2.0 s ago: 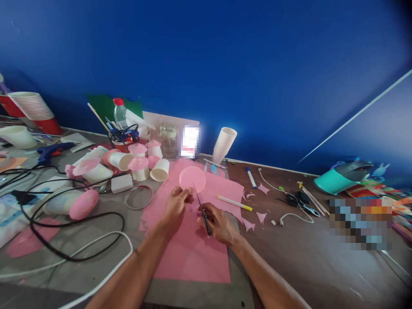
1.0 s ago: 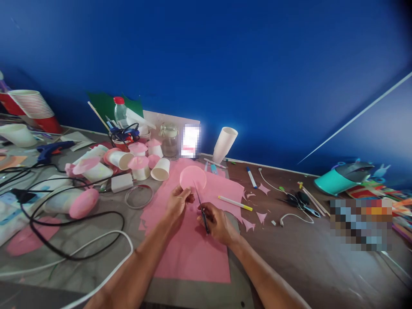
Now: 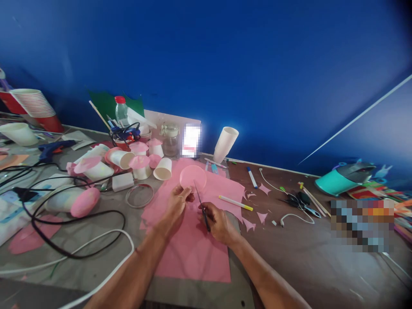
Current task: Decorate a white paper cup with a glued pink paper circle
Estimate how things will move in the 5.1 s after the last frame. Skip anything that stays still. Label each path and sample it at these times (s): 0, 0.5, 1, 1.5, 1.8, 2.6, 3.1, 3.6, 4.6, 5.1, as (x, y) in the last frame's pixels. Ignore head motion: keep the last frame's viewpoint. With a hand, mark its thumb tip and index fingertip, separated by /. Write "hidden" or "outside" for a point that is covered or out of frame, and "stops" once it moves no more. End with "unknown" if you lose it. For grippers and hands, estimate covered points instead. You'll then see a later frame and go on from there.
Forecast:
pink paper circle: (193, 179) (193, 178) (193, 179) (185, 174) (188, 175) (194, 178) (198, 181) (208, 190) (209, 192) (222, 189)
black-handled scissors: (203, 211) (204, 211) (204, 211) (207, 208) (214, 198) (220, 200) (229, 206) (232, 208) stops
left hand: (193, 187)/(191, 191) (194, 187)/(191, 192) (194, 187)/(192, 191) (187, 182)/(184, 186) (188, 183)/(186, 186) (193, 186)/(190, 188) (197, 188)/(194, 192) (209, 199)/(206, 200) (211, 199)/(209, 203) (204, 193)/(200, 189)
right hand: (198, 215)/(198, 209) (200, 214)/(197, 208) (201, 214)/(197, 208) (204, 213)/(205, 207) (213, 206)/(213, 196) (211, 205)/(212, 194) (214, 199)/(213, 194) (213, 199)/(215, 205) (218, 202)/(214, 195) (221, 195)/(229, 183)

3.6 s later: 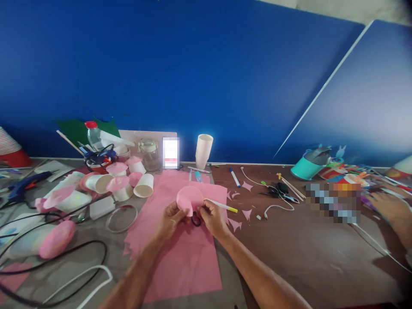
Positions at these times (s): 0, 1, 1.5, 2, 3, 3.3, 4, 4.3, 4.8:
pink paper circle: (190, 199) (190, 202) (204, 196) (191, 210) (193, 211) (191, 208) (191, 206) (191, 210) (188, 214)
left hand: (191, 208)/(189, 210) (192, 208)/(191, 213) (186, 203)/(182, 200) (201, 219)/(201, 205) (199, 220)/(205, 227) (193, 209)/(196, 216) (194, 211)/(197, 220) (189, 214)/(190, 214) (176, 211)/(182, 209)
right hand: (197, 207)/(199, 213) (197, 210)/(196, 204) (204, 202)/(209, 189) (192, 225)/(193, 201) (198, 208)/(197, 207) (202, 204)/(201, 208) (200, 206)/(198, 207) (199, 210)/(199, 206) (200, 214)/(196, 203)

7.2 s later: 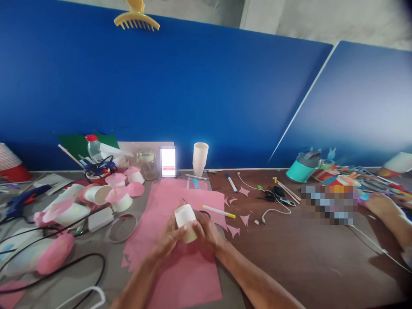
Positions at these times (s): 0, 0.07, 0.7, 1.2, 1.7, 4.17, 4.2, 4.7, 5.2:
white paper cup: (186, 223) (185, 221) (174, 214) (179, 219) (183, 238) (184, 225) (185, 225) (178, 215) (185, 215)
white marker with yellow cap: (219, 211) (219, 211) (210, 210) (211, 214) (203, 206) (224, 198) (223, 198) (207, 220) (204, 224)
left hand: (185, 220)/(187, 204) (185, 219)/(189, 205) (171, 210)/(176, 203) (174, 214)/(186, 209) (179, 232)/(196, 225) (172, 219)/(190, 214) (173, 220)/(191, 213) (175, 215)/(186, 205) unknown
right hand: (194, 218)/(187, 215) (198, 214)/(189, 213) (210, 211)/(206, 211) (215, 194)/(211, 199) (200, 206)/(196, 217) (228, 187)/(220, 194) (227, 188)/(219, 193) (197, 215)/(198, 199) (194, 217)/(195, 212)

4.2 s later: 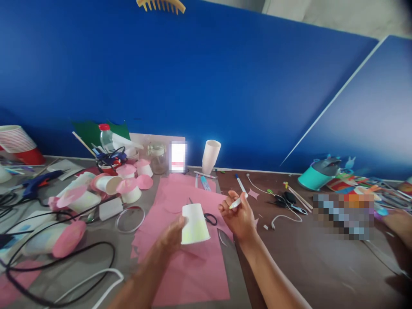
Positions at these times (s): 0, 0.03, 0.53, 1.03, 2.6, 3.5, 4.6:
white paper cup: (194, 224) (196, 223) (192, 213) (198, 213) (196, 213) stops
white marker with yellow cap: (238, 201) (237, 201) (224, 220) (218, 224) (229, 227) stops
left hand: (182, 217)/(199, 213) (183, 218)/(200, 211) (186, 213)/(196, 203) unknown
right hand: (241, 189)/(232, 195) (240, 190)/(232, 194) (209, 215)/(210, 199) (205, 217)/(205, 211) (221, 221)/(214, 217) stops

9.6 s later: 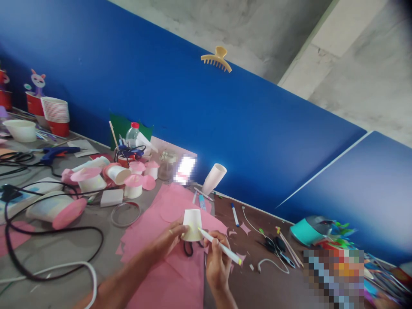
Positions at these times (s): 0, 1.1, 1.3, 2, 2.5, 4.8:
white marker with yellow cap: (221, 246) (218, 247) (217, 247) (223, 244) (222, 245) (212, 239)
right hand: (215, 239)/(209, 237) (213, 240)/(206, 239) (210, 239)/(204, 238) (216, 236)/(211, 235) (217, 237)/(210, 237) (204, 234)/(208, 222)

